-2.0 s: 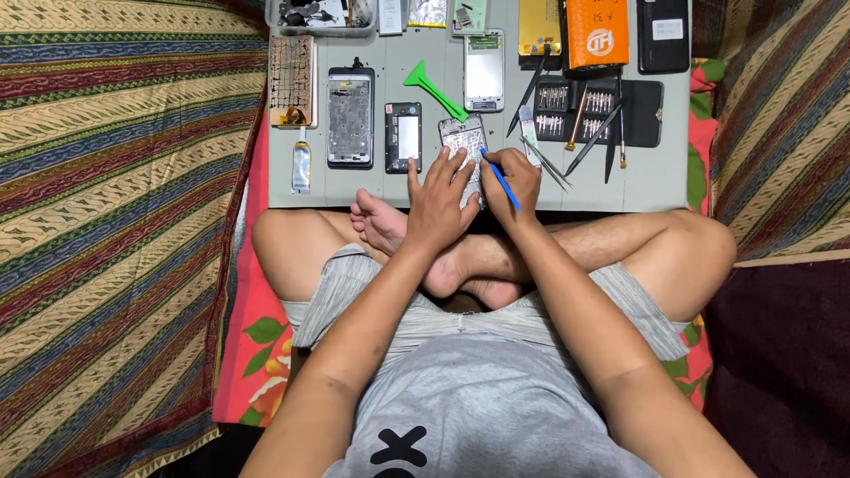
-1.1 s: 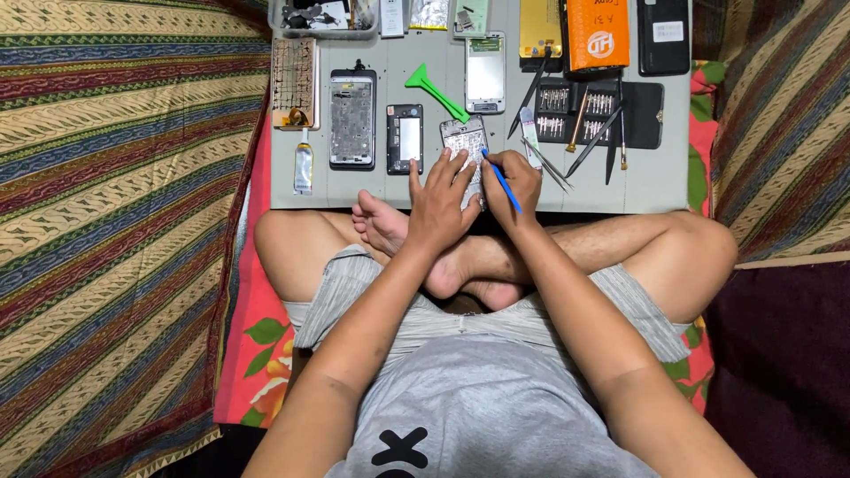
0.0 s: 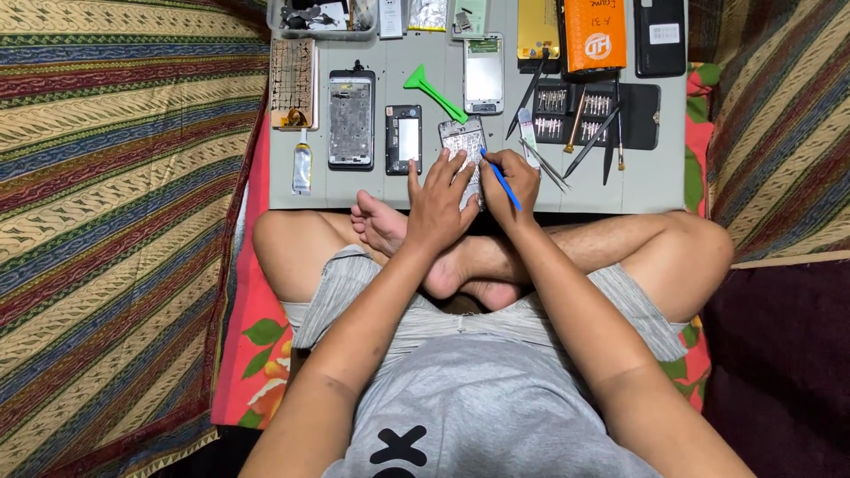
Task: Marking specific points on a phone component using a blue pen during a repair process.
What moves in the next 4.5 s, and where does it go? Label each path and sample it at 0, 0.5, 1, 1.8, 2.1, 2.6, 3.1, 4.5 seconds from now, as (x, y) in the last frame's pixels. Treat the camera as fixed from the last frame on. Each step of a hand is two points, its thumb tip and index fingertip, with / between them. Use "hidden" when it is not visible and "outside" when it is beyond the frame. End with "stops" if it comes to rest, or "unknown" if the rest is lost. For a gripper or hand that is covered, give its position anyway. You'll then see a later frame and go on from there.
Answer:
blue plastic pry tool: (502, 181) (499, 176) (502, 178) (515, 172) (515, 169) (518, 158) (520, 151) (521, 148)
right hand: (485, 162)/(485, 159) (485, 160)/(483, 159) (485, 161)/(484, 158) (489, 166)/(486, 154) (493, 163)/(491, 156) (491, 152)/(490, 149) (493, 147)/(490, 146) (496, 142)/(498, 145)

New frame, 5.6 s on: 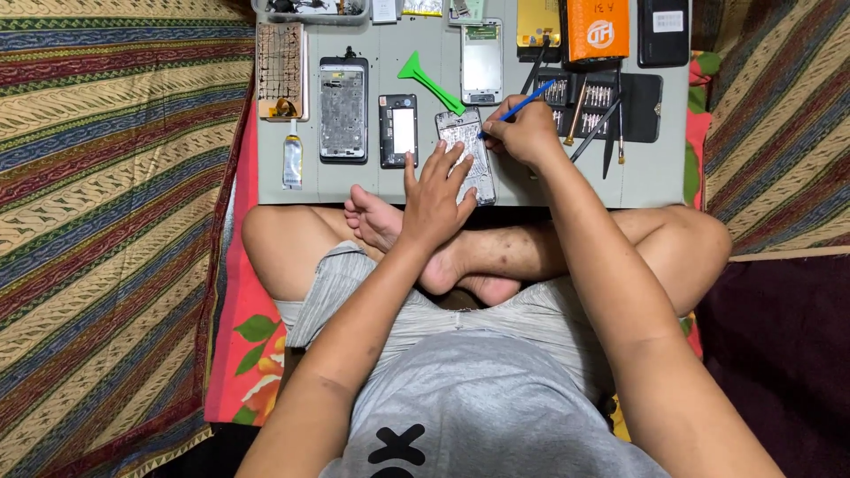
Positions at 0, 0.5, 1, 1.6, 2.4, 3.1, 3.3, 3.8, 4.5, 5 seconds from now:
blue plastic pry tool: (517, 109) (519, 114) (516, 108) (513, 117) (518, 125) (519, 124) (524, 125) (509, 132) (523, 120) (523, 119)

